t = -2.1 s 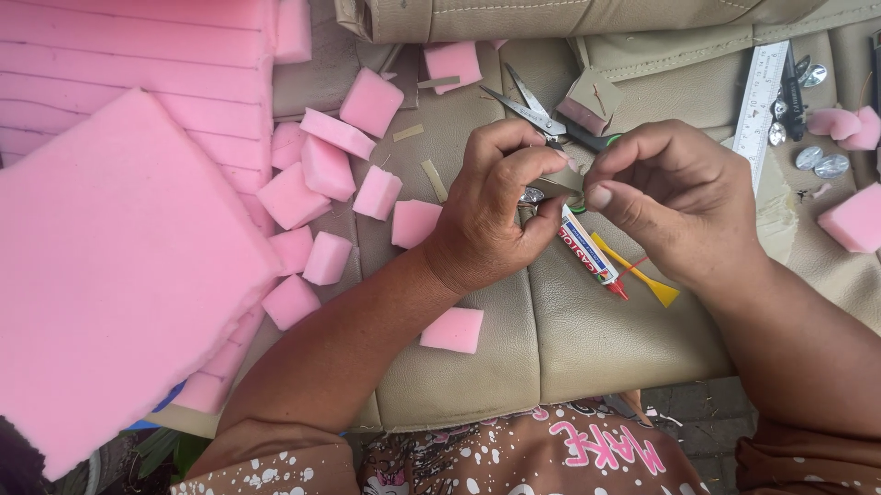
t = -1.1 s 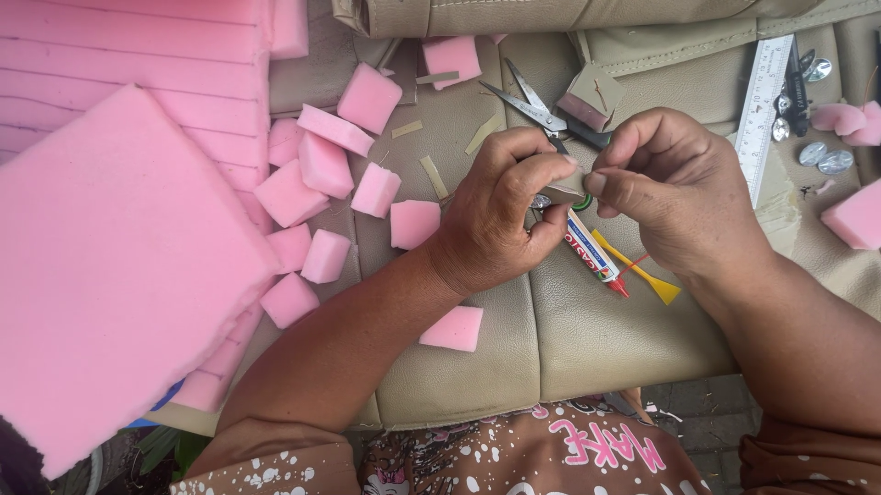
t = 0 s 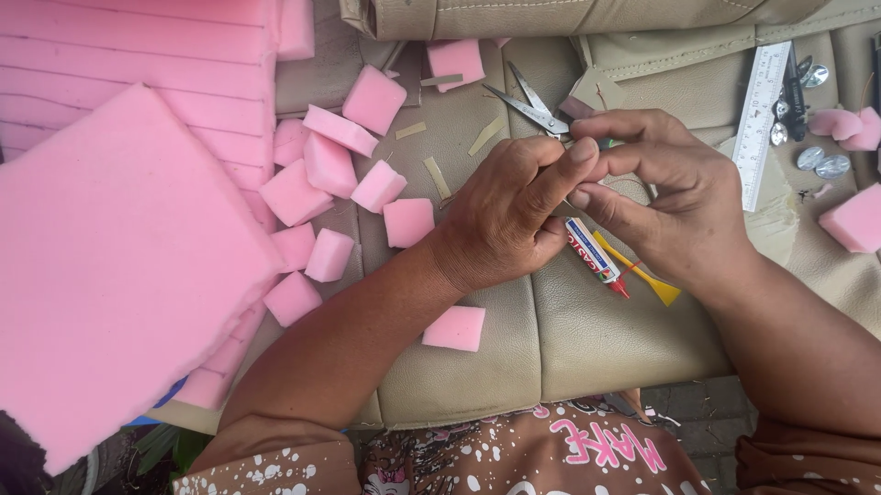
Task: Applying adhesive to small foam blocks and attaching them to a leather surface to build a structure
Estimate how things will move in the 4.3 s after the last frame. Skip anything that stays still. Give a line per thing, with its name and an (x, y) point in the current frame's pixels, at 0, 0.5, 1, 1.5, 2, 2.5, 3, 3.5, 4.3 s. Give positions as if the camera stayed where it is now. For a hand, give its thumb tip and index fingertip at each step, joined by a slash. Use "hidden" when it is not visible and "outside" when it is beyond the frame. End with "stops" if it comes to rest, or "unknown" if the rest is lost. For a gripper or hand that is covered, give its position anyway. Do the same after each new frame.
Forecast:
small beige leather and foam piece with silver button: (567, 202) (575, 206) (577, 208) (556, 198) (554, 198) (546, 195) (544, 193) (551, 197) (542, 196)
left hand: (557, 191)/(580, 154) (552, 203)/(587, 162) (550, 203)/(593, 162) (544, 201)/(572, 149) (554, 200)/(559, 138) (538, 196)/(564, 137) (536, 201)/(561, 149) (535, 207)/(569, 158) (549, 202)/(547, 157)
right hand: (575, 189)/(579, 174) (582, 188)/(578, 174) (580, 188)/(579, 170) (607, 165)/(577, 168) (598, 198)/(563, 176) (624, 219)/(576, 169) (599, 197)/(576, 183) (602, 192)/(597, 187) (609, 231)/(586, 169)

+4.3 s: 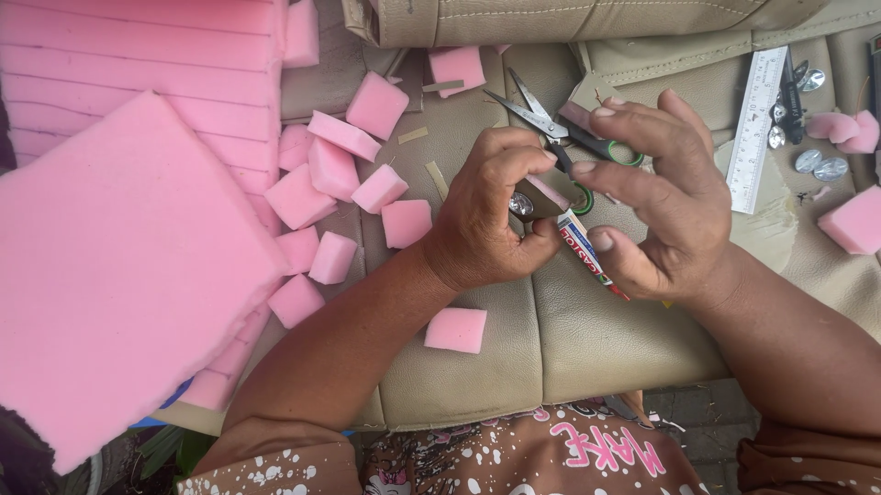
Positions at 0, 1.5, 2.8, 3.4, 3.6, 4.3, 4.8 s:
small beige leather and foam piece with silver button: (538, 199) (567, 214) (557, 185) (561, 199) (562, 198) (518, 177) (537, 195)
Castol glue tube with red nozzle: (586, 253) (586, 253) (586, 253) (586, 253) (586, 253) (649, 164) (715, 153)
left hand: (545, 206)/(542, 161) (544, 209)/(580, 171) (539, 170)/(556, 149) (539, 186)/(568, 169) (536, 190)/(574, 167) (498, 157)/(531, 139) (523, 174)/(555, 156)
right hand: (603, 233)/(580, 173) (573, 196)/(568, 190) (606, 141)/(578, 146) (587, 188)/(594, 148) (585, 192)/(599, 145) (614, 192)/(617, 176) (677, 178)/(713, 131)

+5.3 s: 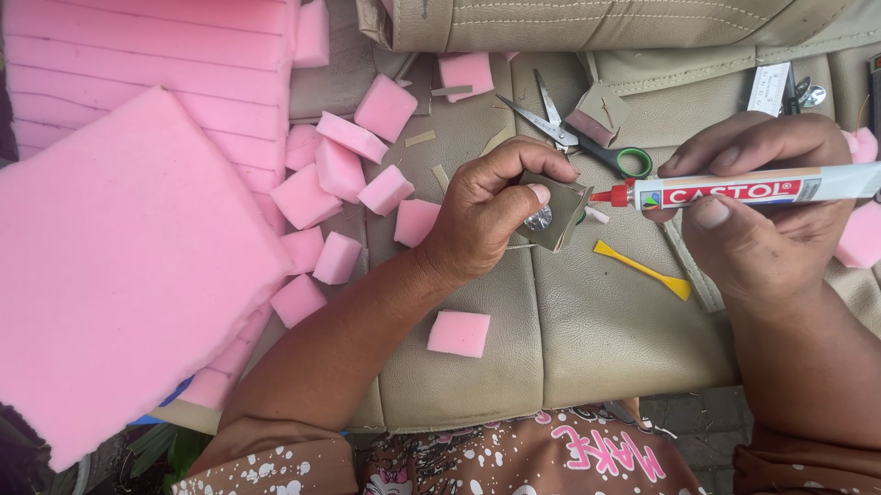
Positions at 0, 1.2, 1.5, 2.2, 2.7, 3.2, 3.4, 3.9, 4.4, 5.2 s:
small beige leather and foam piece with silver button: (552, 212) (564, 234) (564, 234) (565, 235) (566, 236) (565, 234) (566, 233) (569, 226) (572, 234) (537, 155)
Castol glue tube with red nozzle: (743, 190) (740, 211) (737, 208) (729, 206) (723, 208) (723, 208) (726, 205) (715, 149) (706, 153) (801, 162)
left hand: (541, 194)/(568, 176) (552, 214)/(582, 207) (552, 217)/(584, 213) (550, 223)/(586, 218) (549, 225)/(585, 220) (547, 223)/(583, 221) (549, 223)/(582, 221) (558, 221)/(576, 201) (560, 221)/(588, 209) (522, 179)/(540, 110)
right hand: (701, 201)/(736, 163) (684, 219)/(714, 196) (684, 217)/(714, 191) (669, 220)/(693, 192) (663, 215)/(692, 194) (661, 213)/(690, 194) (664, 212)/(693, 193) (712, 157)/(696, 141) (699, 157)/(679, 143) (828, 167)/(773, 123)

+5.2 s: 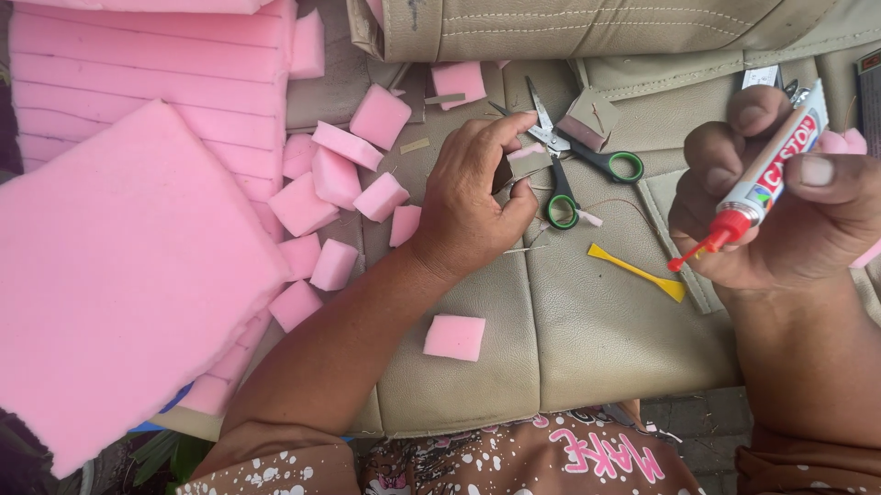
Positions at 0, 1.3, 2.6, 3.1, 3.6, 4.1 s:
small beige leather and foam piece with silver button: (527, 162) (543, 175) (557, 239) stops
Castol glue tube with red nozzle: (771, 168) (714, 142) (696, 128) (685, 131) (674, 139) (661, 147)
left hand: (514, 186)/(528, 119) (544, 188)/(533, 143) (564, 245)/(572, 210) (564, 243)/(592, 205) (566, 253)/(588, 206) (563, 242)/(552, 232)
right hand: (805, 171)/(751, 129) (732, 144)/(707, 110) (703, 134)/(689, 111) (686, 138)/(673, 112) (666, 151)/(659, 133) (637, 160)/(638, 152)

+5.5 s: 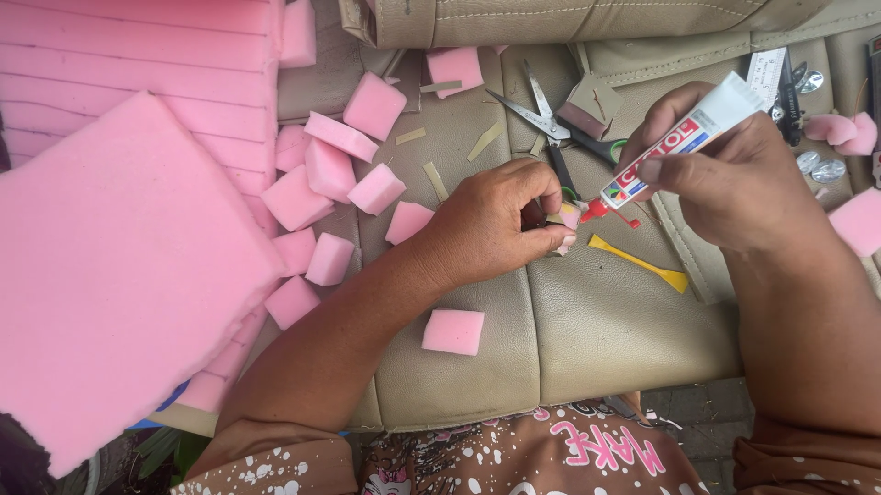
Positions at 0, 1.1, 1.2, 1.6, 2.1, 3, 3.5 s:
small beige leather and foam piece with silver button: (563, 227) (569, 230) (570, 231) (576, 232) (563, 199) (548, 179) (548, 180)
Castol glue tube with red nozzle: (672, 146) (698, 118) (698, 119) (701, 117) (707, 107) (702, 151) (689, 170)
left hand: (565, 237)/(545, 216) (572, 237)/(572, 223) (571, 239)/(574, 224) (567, 280)/(571, 221) (560, 226)/(579, 164) (534, 196)/(559, 147) (536, 198)/(562, 149)
right hand: (644, 167)/(647, 142) (684, 130)/(684, 106) (685, 131)/(684, 110) (692, 126)/(689, 104) (695, 112)/(698, 96) (659, 155)/(702, 127) (649, 169)/(690, 150)

